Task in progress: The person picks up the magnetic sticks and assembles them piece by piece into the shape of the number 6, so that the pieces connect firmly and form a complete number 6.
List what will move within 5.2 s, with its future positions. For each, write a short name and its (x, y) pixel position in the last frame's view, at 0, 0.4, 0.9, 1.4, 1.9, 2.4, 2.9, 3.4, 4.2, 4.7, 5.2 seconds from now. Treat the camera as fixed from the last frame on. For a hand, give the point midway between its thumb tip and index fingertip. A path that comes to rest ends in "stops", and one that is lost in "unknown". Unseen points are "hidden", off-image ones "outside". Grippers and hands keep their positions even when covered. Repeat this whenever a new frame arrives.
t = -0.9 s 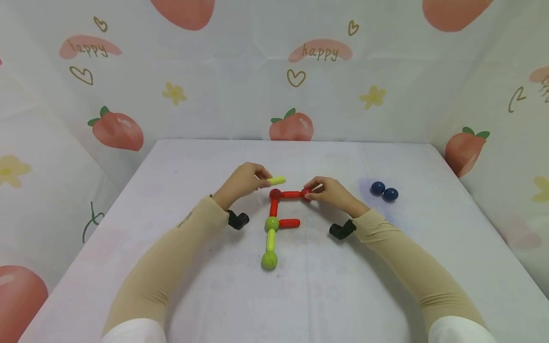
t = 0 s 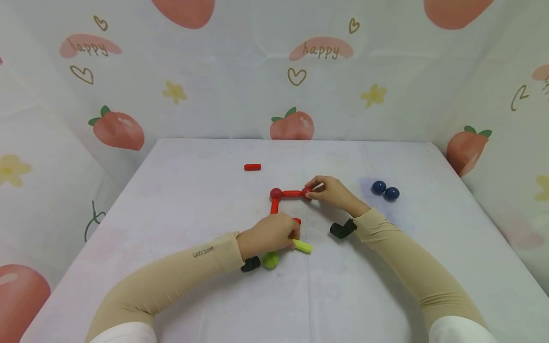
yellow-green magnetic stick: (301, 246) (300, 247) (300, 247) (300, 247) (300, 247) (299, 247) (298, 246) (290, 256) stops
left hand: (293, 248) (291, 230) (273, 219) stops
right hand: (304, 193) (303, 193) (303, 193) (304, 187) (298, 201) (295, 244) (294, 250) (286, 261) (284, 262) (286, 256) (315, 206)

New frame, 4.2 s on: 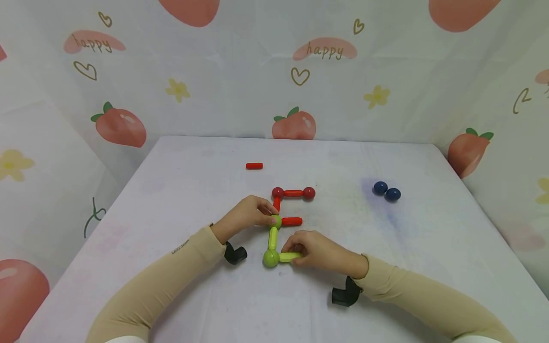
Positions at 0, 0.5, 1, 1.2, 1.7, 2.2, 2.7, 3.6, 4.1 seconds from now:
dark blue magnetic ball: (393, 194) (393, 194) (393, 194) (393, 194) (393, 194) (393, 195) (395, 195) (373, 182) (349, 190)
right hand: (285, 261) (288, 255) (317, 206) (332, 189) (371, 173) (388, 190) (390, 193) (367, 180) (344, 189)

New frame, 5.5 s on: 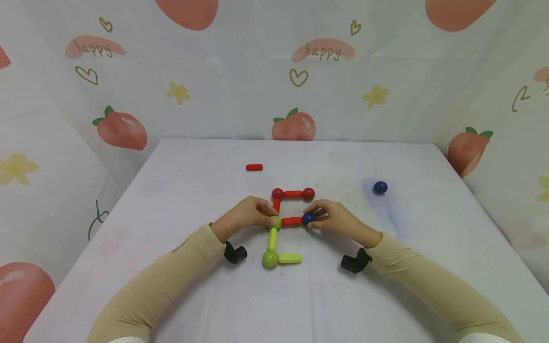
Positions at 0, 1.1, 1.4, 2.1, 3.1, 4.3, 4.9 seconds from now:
red magnetic stick: (254, 168) (254, 168) (254, 168) (254, 168) (254, 168) (291, 177) (303, 240)
left hand: (273, 221) (273, 220) (273, 220) (273, 220) (246, 162) (284, 180) (297, 242)

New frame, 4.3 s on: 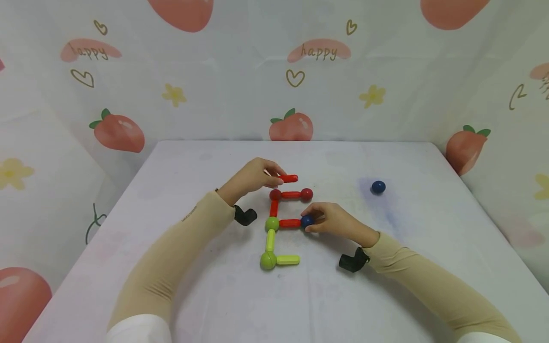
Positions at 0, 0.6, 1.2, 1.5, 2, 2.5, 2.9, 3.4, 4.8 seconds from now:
red magnetic stick: (288, 178) (301, 241) (300, 246) (300, 246) (299, 244) (299, 244) (299, 244) (299, 244) (310, 238)
left hand: (281, 181) (294, 243) (293, 248) (293, 247) (276, 213) (272, 223) stops
right hand: (302, 225) (302, 225) (302, 225) (301, 225) (301, 225) (301, 225) (302, 222) (296, 230) (306, 237)

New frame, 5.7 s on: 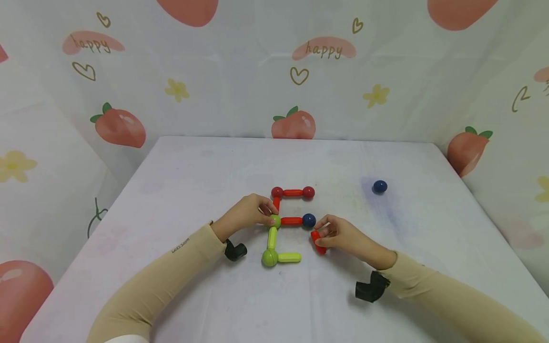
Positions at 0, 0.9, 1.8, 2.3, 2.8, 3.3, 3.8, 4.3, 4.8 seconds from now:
left hand: (274, 221) (274, 221) (274, 221) (279, 227) (282, 263) stops
right hand: (314, 237) (311, 236) (311, 237) (310, 236) (311, 236) (311, 236) (324, 211) (367, 165) (375, 180)

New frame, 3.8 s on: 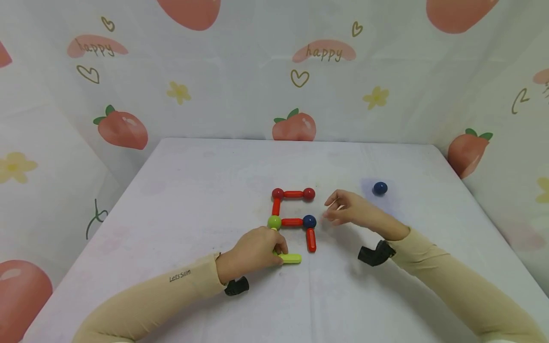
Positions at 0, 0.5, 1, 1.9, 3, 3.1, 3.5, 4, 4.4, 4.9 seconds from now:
dark blue magnetic ball: (380, 189) (380, 189) (379, 188) (373, 189) (317, 231) (315, 237) (310, 249) (309, 253) stops
right hand: (325, 211) (367, 166) (375, 182) (368, 187) (313, 234) (310, 240) (305, 253) (304, 257) (304, 253) (314, 240)

